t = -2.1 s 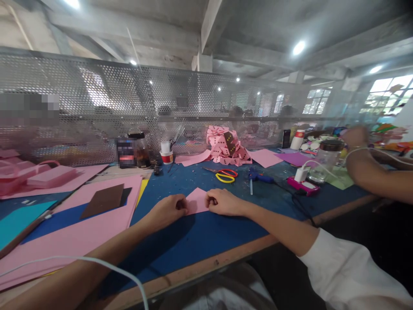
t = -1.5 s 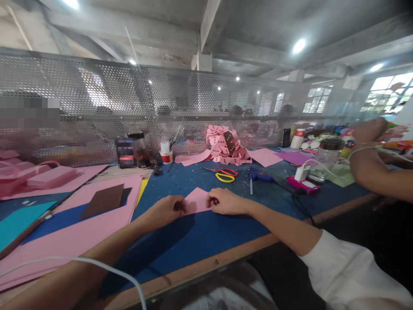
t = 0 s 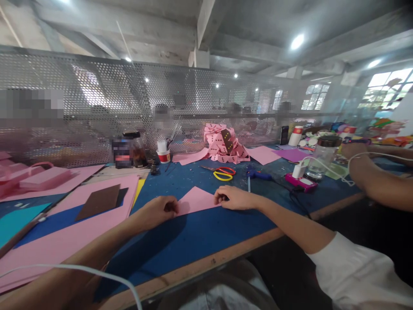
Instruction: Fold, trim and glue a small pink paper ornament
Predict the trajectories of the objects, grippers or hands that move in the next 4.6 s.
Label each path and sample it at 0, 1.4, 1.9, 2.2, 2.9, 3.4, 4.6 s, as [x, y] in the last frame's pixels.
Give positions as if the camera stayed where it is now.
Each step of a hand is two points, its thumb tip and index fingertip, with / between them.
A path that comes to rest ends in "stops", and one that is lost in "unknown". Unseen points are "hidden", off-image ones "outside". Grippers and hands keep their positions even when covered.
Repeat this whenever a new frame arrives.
left hand: [174, 214]/[176, 213] [156, 218]/[159, 218] [156, 219]/[158, 218] [154, 218]/[158, 218] [171, 207]/[171, 208] [182, 210]/[184, 211] [172, 213]/[180, 218]
right hand: [225, 203]/[217, 205] [233, 202]/[222, 203] [240, 200]/[227, 202] [240, 200]/[227, 202] [227, 195]/[221, 196] [202, 207]/[201, 204] [215, 204]/[206, 205]

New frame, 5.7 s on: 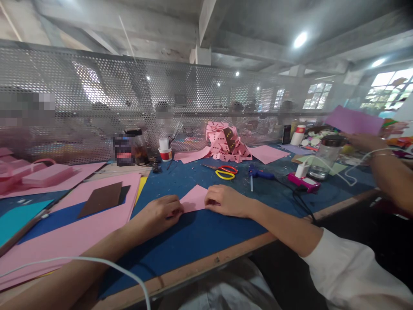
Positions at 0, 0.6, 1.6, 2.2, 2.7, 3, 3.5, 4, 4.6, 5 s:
left hand: [178, 211]/[182, 215] [180, 211]/[182, 214] [182, 209]/[180, 212] [179, 208]/[177, 210] [177, 209]/[181, 211] [175, 209]/[180, 214] [172, 210]/[177, 212] [172, 211]/[175, 212] [167, 212]/[173, 214] [166, 210]/[174, 217]

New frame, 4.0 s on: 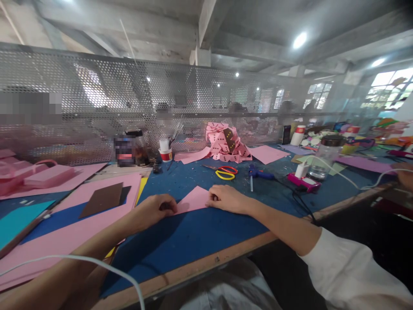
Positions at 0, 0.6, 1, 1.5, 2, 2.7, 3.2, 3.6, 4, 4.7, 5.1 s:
left hand: [172, 211]/[175, 212] [167, 212]/[174, 214] [166, 210]/[174, 217] [175, 212]/[184, 213] [177, 213]/[190, 212] [186, 219]/[199, 210] [187, 218]/[201, 209] stops

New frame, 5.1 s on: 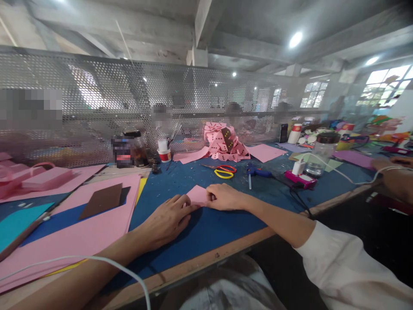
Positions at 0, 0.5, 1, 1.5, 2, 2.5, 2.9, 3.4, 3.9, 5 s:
left hand: [189, 215]/[201, 208] [190, 215]/[203, 207] [191, 215]/[203, 206] [192, 215]/[203, 206] [202, 214]/[204, 210] [204, 213]/[209, 207] [205, 213]/[210, 206] stops
right hand: [205, 204]/[211, 201] [210, 202]/[211, 200] [211, 202]/[210, 200] [213, 201]/[211, 201] [212, 203]/[214, 201] [213, 203]/[213, 200] [213, 203]/[212, 199] [213, 203]/[213, 200] [216, 202]/[216, 200] [224, 199]/[221, 199]

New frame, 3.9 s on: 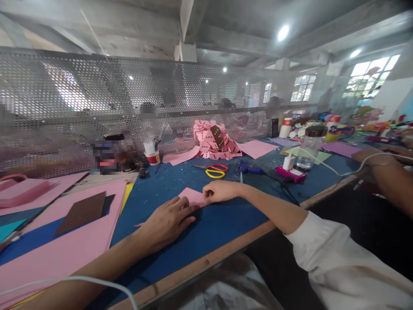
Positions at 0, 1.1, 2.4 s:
left hand: [194, 218]/[200, 209] [194, 219]/[202, 207] [178, 212]/[178, 213]
right hand: [206, 205]/[207, 202] [215, 201]/[212, 201] [224, 197]/[212, 202]

